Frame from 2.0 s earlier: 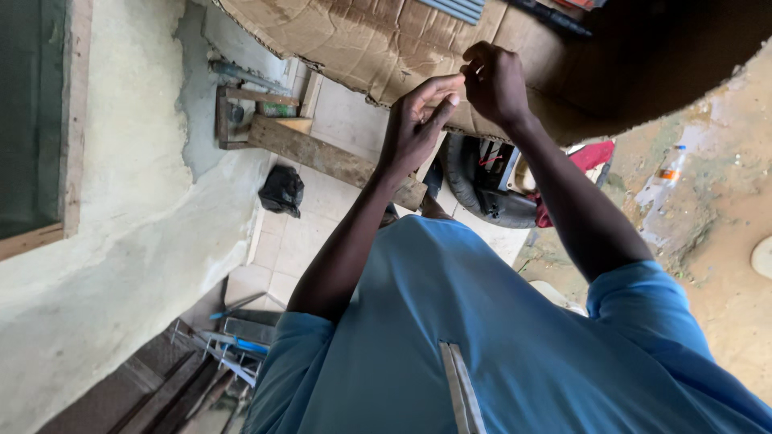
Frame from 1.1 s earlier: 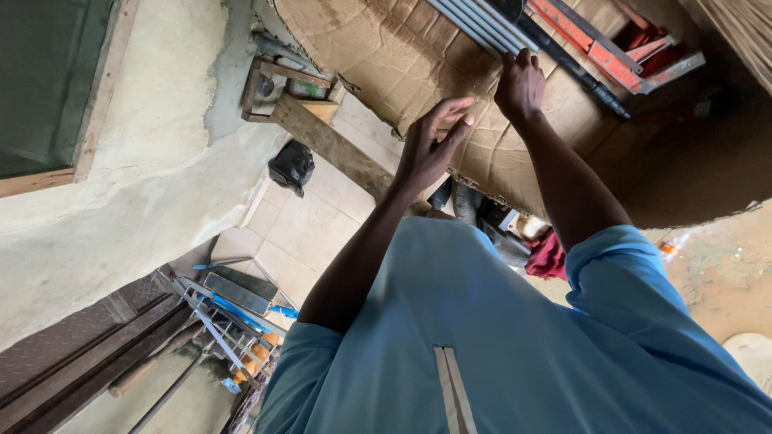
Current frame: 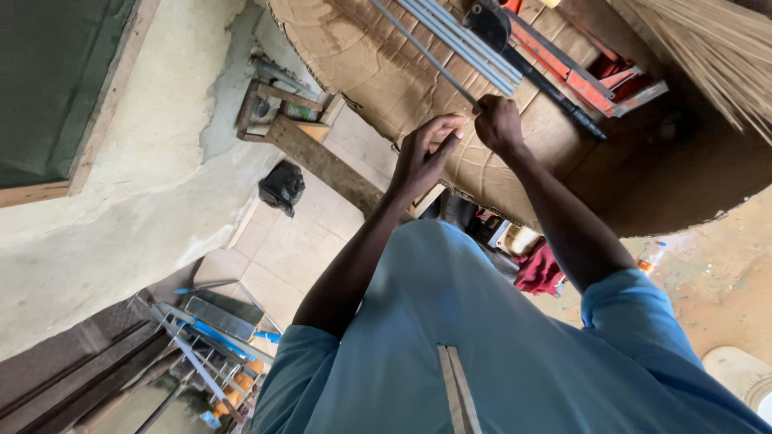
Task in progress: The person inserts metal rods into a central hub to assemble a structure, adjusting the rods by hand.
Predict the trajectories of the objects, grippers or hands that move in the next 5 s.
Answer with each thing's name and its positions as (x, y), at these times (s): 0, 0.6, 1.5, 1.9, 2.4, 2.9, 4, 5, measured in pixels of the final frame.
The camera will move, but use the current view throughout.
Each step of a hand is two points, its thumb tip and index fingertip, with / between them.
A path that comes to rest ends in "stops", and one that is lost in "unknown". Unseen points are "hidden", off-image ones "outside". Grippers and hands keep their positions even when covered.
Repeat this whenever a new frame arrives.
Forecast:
grey metal rod: (422, 51) (440, 57) (343, 133) (299, 156) (273, 197) (270, 293) outside outside
left hand: (460, 133)/(462, 121) (450, 137)/(447, 127) (362, 233)/(364, 213) (328, 253)/(328, 240) (334, 285)/(331, 278) (312, 323)/(304, 314) (240, 426)/(220, 427) outside
right hand: (487, 113)/(477, 110) (467, 156)/(470, 167) (380, 243)/(379, 234) (365, 249)/(364, 235) (319, 305)/(321, 289) (252, 401)/(250, 384) outside outside

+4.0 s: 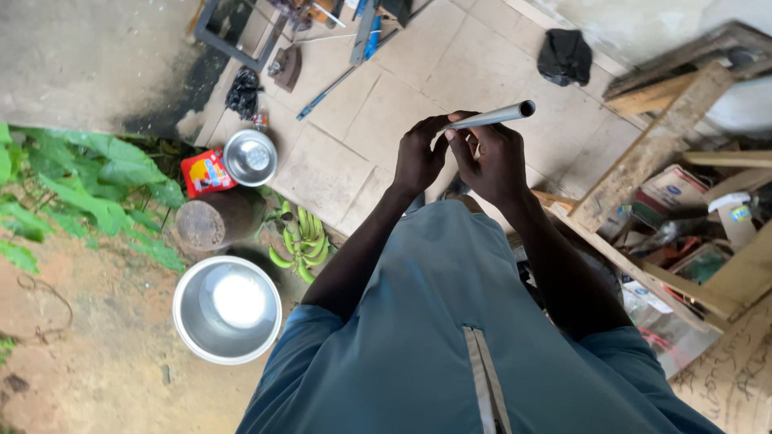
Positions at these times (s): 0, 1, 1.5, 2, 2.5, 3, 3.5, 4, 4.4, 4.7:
grey metal rod: (480, 119) (396, 23) outside outside outside outside outside (358, 15) (362, 18) (358, 2)
left hand: (445, 139)/(453, 117) (392, 45)/(385, 10) outside outside outside outside (340, 20)/(331, 5) (338, 33)/(332, 22) (341, 39)/(335, 28) (340, 32)/(334, 21)
right hand: (449, 133)/(453, 116) (386, 29)/(382, 17) outside outside outside outside (372, 29)/(360, 22) (370, 45)/(357, 33) (374, 45)/(363, 26) (377, 52)/(367, 38)

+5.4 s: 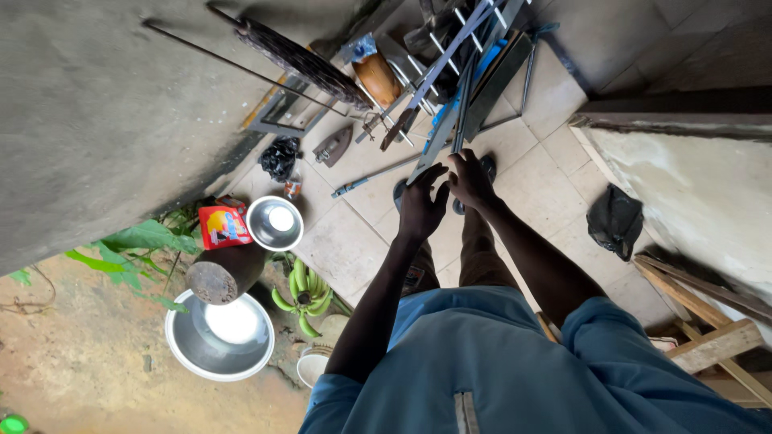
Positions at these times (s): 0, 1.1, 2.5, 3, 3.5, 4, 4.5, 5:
left hand: (447, 185)/(446, 164) (505, 218)/(519, 196) outside outside outside outside outside outside
right hand: (451, 176)/(451, 157) (507, 231)/(517, 215) outside outside outside outside outside outside

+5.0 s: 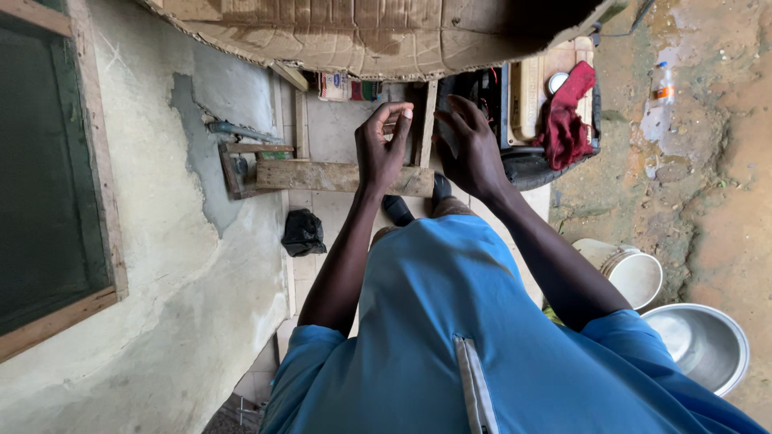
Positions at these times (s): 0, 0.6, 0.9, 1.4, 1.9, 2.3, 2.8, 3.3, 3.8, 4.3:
grey metal rod: hidden outside outside outside outside outside outside (249, 51) (172, 141) (110, 234)
left hand: (408, 112)/(410, 108) (442, 34)/(443, 27) (457, 18)/(451, 7) (462, 21)/(449, 4) (456, 21)/(446, 6) (452, 20)/(443, 5) (429, 34)/(425, 26) (372, 97)/(368, 82) (298, 183)/(296, 162) (291, 212)/(290, 195)
right hand: (437, 140)/(439, 112) (459, 44)/(461, 12) (459, 17)/outside outside outside (466, 2)/outside (453, 12)/(458, 12) (405, 131)/(402, 126) (369, 181)/(358, 165) (333, 206)/(308, 193)

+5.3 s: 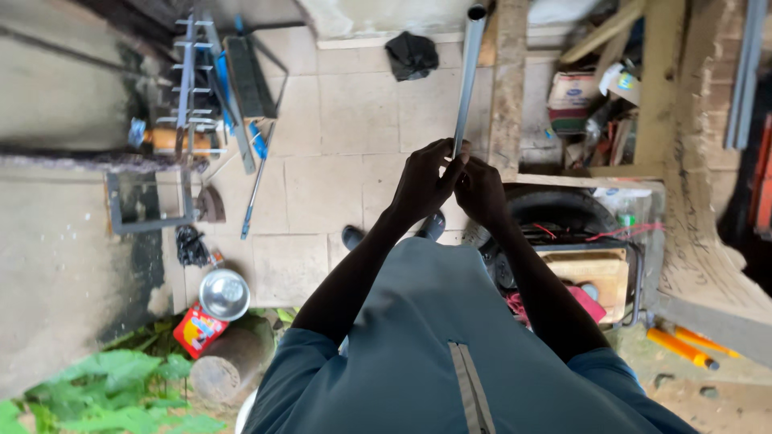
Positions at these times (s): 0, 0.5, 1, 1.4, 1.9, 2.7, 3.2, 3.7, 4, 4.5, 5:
grey metal rod: (468, 78) (278, 87) (187, 140) (147, 153) (147, 120) (108, 140) (85, 120) (137, 127) (163, 134) (205, 142) (224, 138)
left hand: (467, 154)/(466, 145) (304, 150)/(303, 138) (195, 164)/(187, 151) (173, 164)/(161, 152) (188, 142)/(177, 133) (159, 137)/(140, 124) (147, 155)/(119, 134) (177, 165)/(155, 150) (195, 169)/(176, 156) (215, 168)/(203, 160) (222, 169)/(211, 162)
right hand: (456, 174)/(447, 160) (330, 169)/(319, 159) (249, 169)/(236, 164) (192, 157)/(176, 150) (119, 129)/(103, 117) (114, 146)/(85, 147) (151, 144)/(124, 142) (189, 143)/(172, 144) (206, 147)/(191, 148) (233, 157)/(235, 155) (249, 143)/(238, 142)

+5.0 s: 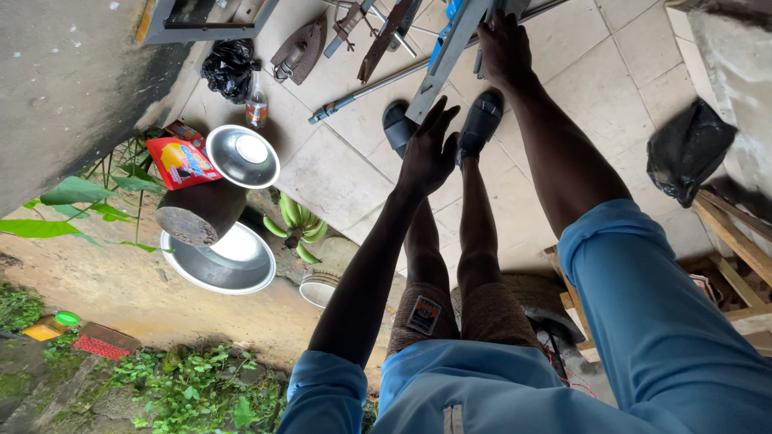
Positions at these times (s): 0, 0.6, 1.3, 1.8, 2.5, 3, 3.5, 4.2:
grey metal rod: (486, 22) (492, 16) (582, 30) (582, 30) (582, 30) (582, 30) hidden hidden
left hand: (457, 136)/(457, 104) (458, 136)/(457, 106) (462, 184)/(462, 150) (543, 280)/(556, 243) (640, 311)/(705, 279) (609, 301)/(668, 248) (647, 387)/(694, 362) outside
right hand: (488, 50)/(481, 28) (480, 67)/(481, 47) (494, 171)/(495, 149) (618, 331)/(641, 315) outside outside outside outside

